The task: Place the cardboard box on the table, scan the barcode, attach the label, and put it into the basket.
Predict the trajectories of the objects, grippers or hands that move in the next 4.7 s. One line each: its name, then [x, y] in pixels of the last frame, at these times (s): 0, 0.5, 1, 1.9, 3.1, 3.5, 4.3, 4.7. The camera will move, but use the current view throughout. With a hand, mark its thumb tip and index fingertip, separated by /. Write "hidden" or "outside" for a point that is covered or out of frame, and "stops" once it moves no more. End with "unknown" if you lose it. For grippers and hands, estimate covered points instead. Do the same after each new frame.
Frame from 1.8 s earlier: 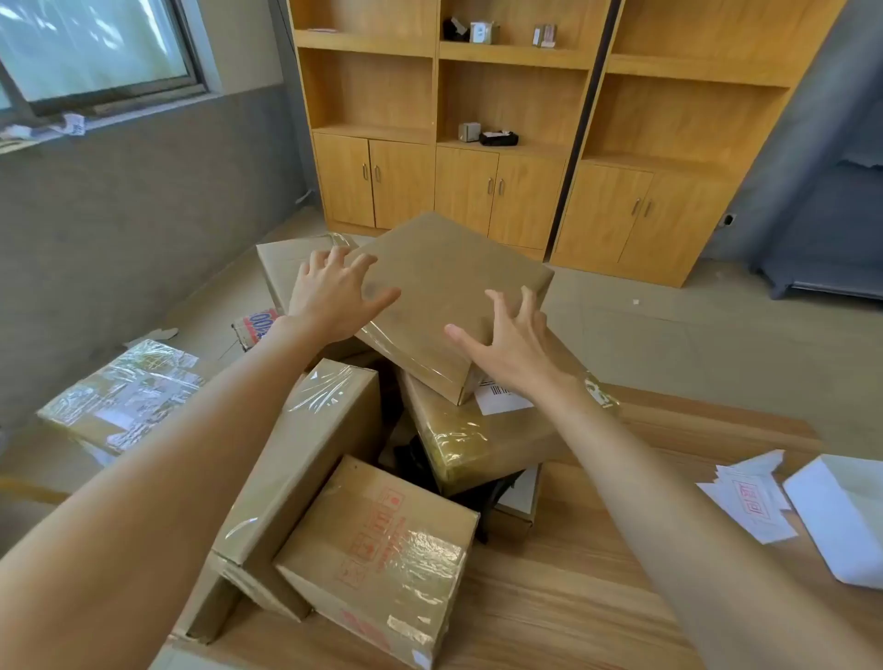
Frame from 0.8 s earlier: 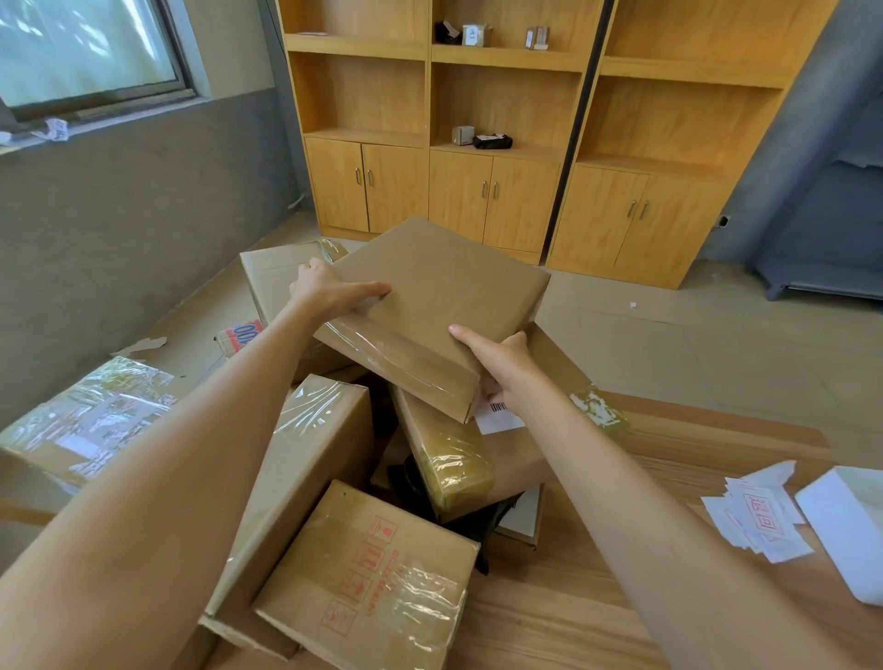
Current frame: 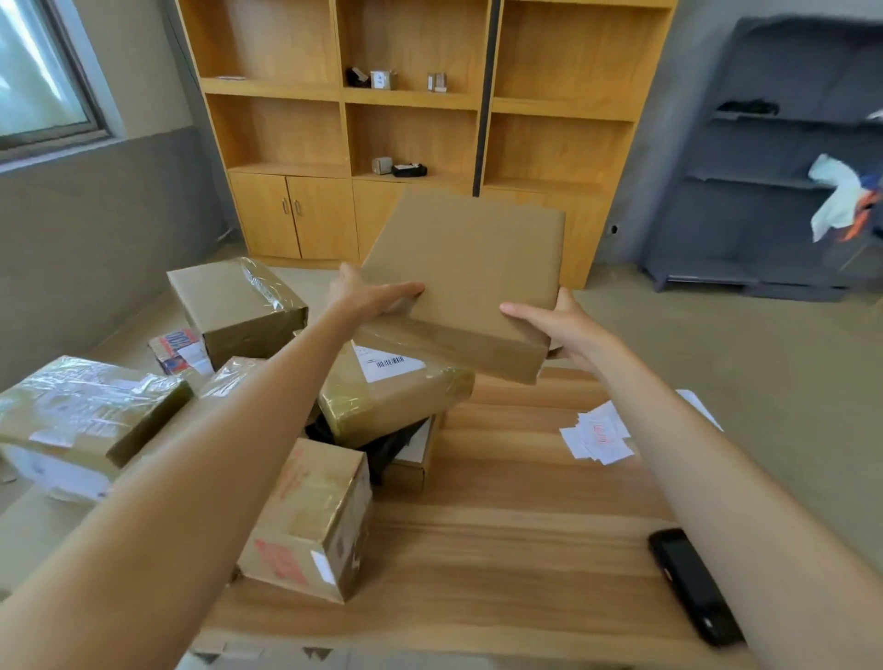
flat brown cardboard box: [465, 276] [564, 406] [564, 501] [523, 533] [545, 522] [575, 503] [567, 506] [533, 519]
left hand: [422, 278]/[363, 274] [526, 431]/[458, 412] [535, 534]/[470, 509] [504, 553]/[438, 550] [466, 512]/[481, 547] [538, 467]/[549, 474] [528, 541]/[493, 523] [493, 536]/[436, 512]
right hand: [500, 305]/[532, 291] [613, 445]/[635, 409] [611, 545]/[638, 502] [558, 569]/[596, 519] [491, 538]/[543, 497] [564, 492]/[575, 469] [571, 500]/[620, 459] [599, 526]/[604, 486]

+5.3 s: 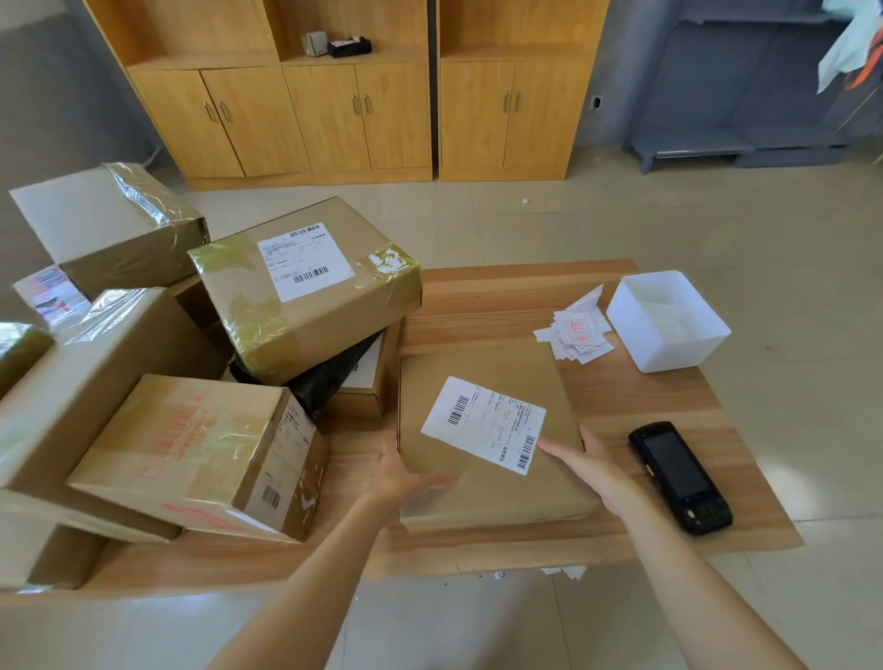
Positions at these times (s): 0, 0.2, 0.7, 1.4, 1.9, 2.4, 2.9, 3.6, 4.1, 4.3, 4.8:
flat brown cardboard box: [490, 431] [488, 435] [491, 437] [504, 413] [502, 405] [491, 403] [516, 402] stops
black handheld barcode scanner: [680, 477] [680, 477] [680, 477] [680, 477] [680, 477] [680, 477] [680, 473] [678, 473] [639, 416] [570, 460] [520, 491]
left hand: [461, 481]/[403, 433] [451, 476]/[398, 431] [457, 451]/[414, 422] [459, 398]/[410, 350] [467, 425]/[405, 414] [463, 436]/[395, 423] [486, 445]/[434, 434] stops
right hand: [534, 437]/[546, 419] [534, 446]/[551, 426] [549, 464]/[578, 461] [522, 458]/[585, 463] [554, 433]/[575, 404] [562, 412]/[586, 391] [674, 500]/[702, 462] [646, 490]/[654, 487] [621, 436]/[594, 419] [548, 482]/[533, 467] [493, 514]/[488, 500]

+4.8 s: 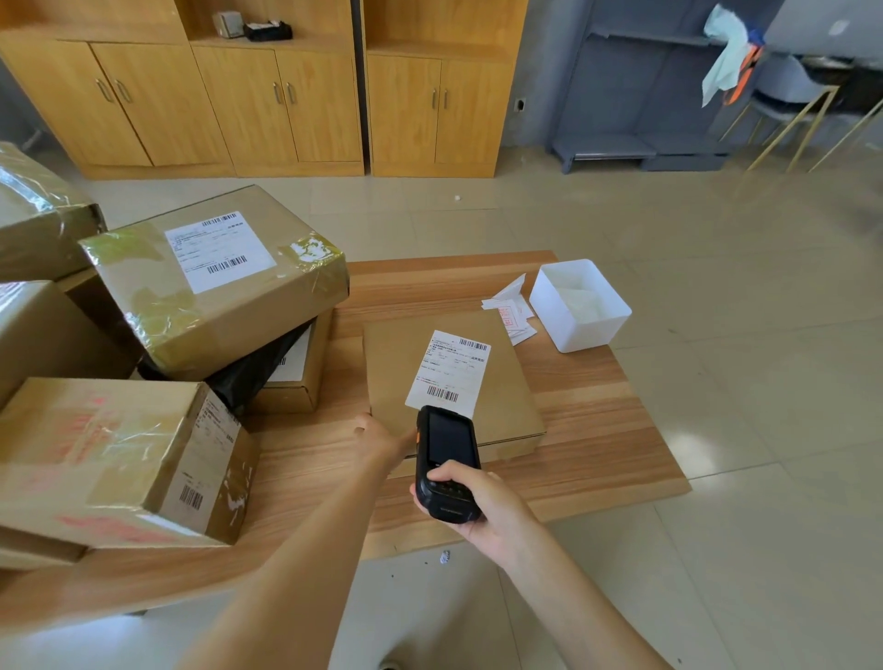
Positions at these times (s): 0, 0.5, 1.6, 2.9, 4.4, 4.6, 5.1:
black handheld barcode scanner: [447, 463] [521, 414] [580, 448] stops
white label with red characters: [512, 316] [512, 316] [512, 316] [512, 316] [503, 319] [503, 316] [510, 265]
left hand: [422, 427]/[371, 422] [425, 426]/[370, 420] [420, 426]/[367, 414] [427, 342]/[367, 323] [457, 293]/[433, 281] [458, 291]/[434, 279] [485, 254]/[465, 239]
right hand: [422, 487]/[419, 476] [495, 437]/[518, 423] [567, 481]/[593, 454] [544, 371]/[566, 348] [512, 316]/[509, 321] [525, 308]/[515, 312] [558, 305]/[543, 281]

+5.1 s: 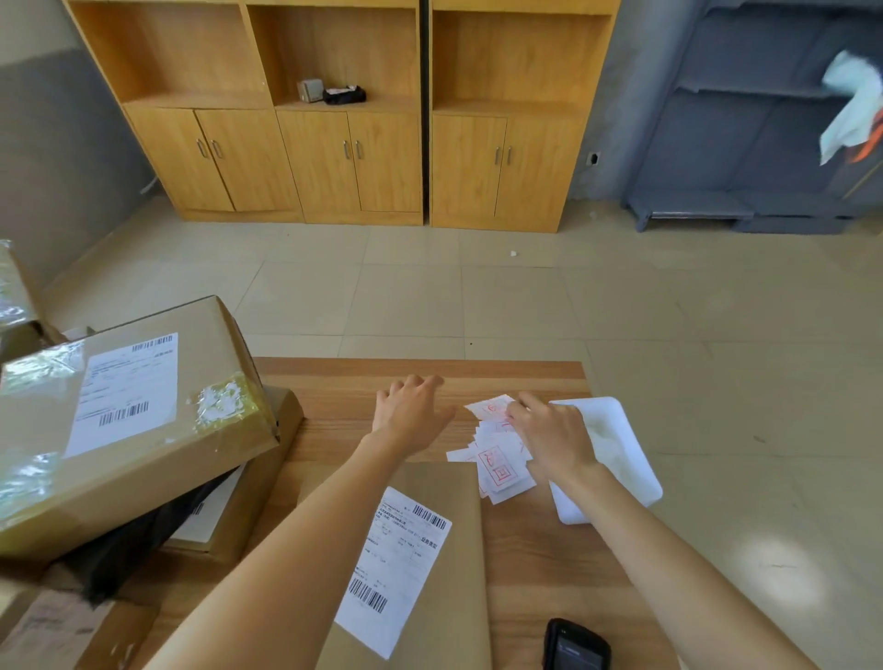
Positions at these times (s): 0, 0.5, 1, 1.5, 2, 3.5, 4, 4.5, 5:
white label with red characters: [495, 410] [485, 385] [484, 425] [482, 425] [487, 428] [451, 439] [443, 453] [455, 458] [470, 443]
white paper slip with faint red print: hidden hidden hidden hidden hidden [476, 458] [471, 453] [481, 460] [499, 451]
left hand: [456, 403]/[440, 374] [477, 373]/[468, 336] [478, 398]/[472, 380] [469, 385]/[466, 385] [467, 383]/[464, 383] [438, 401]/[443, 402] [446, 415]/[449, 414] [450, 421]/[453, 421] [443, 415]/[446, 416]
right hand: [552, 478]/[531, 445] [537, 417]/[514, 403] [478, 388]/[481, 373] [481, 389]/[478, 383] [474, 391]/[476, 381] [471, 423]/[444, 407] [455, 413]/[449, 424] [473, 432]/[469, 440] [512, 447]/[493, 429]

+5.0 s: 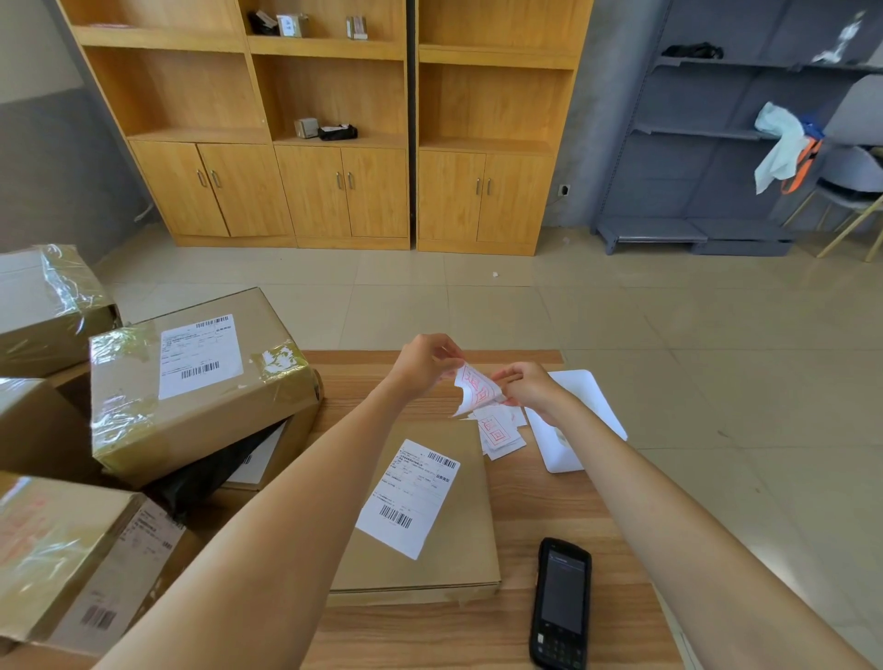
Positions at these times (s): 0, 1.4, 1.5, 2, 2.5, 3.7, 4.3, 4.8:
white label with red characters: [476, 388] [469, 380] [469, 380] [478, 384] [477, 407] [456, 540] stops
white paper slip with faint red print: [497, 405] [524, 428] [522, 429] [518, 453] stops
left hand: [456, 362]/[458, 362] [442, 368]/[441, 359] [441, 369]/[441, 360] [444, 383]/[450, 369] [444, 413]/[449, 390] [433, 540]/[425, 505] [429, 536]/[423, 511] [436, 528]/[414, 487]
right hand: [508, 392]/[492, 382] [549, 403]/[530, 402] [548, 404]/[530, 402] [514, 382]/[508, 389] [499, 405]/[500, 396] [487, 524]/[485, 509] [487, 527]/[482, 517] [481, 514]/[493, 498]

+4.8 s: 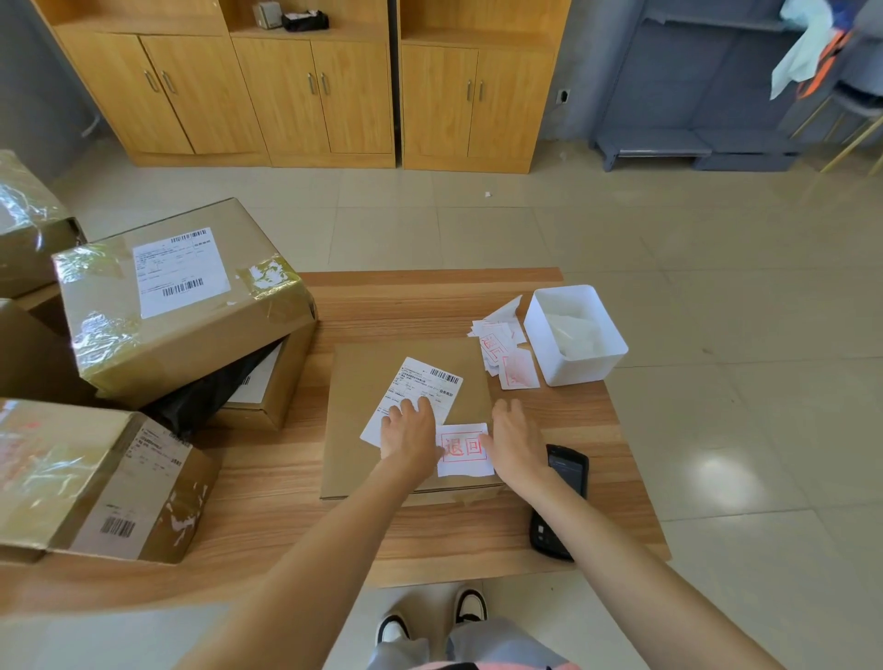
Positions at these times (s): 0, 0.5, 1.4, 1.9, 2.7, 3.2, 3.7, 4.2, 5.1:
flat brown cardboard box: [410, 414] [410, 414] [410, 414] [412, 418] [406, 405] [386, 439] [297, 603] outside hidden
white label with red characters: [465, 449] [467, 443] [467, 443] [461, 444] [456, 427] [474, 460] [403, 612] outside hidden
left hand: [441, 438]/[419, 402] [450, 479]/[446, 420] [413, 441]/[385, 409] [347, 399]/[327, 421] [352, 388]/[339, 420] [323, 451]/[311, 486] [224, 669]/outside outside unknown
right hand: [485, 425]/[496, 410] [454, 466]/[460, 428] [459, 441]/[487, 404] [457, 407]/[486, 414] [449, 396]/[464, 400] [433, 411]/[449, 409] [337, 543]/[356, 508] outside outside

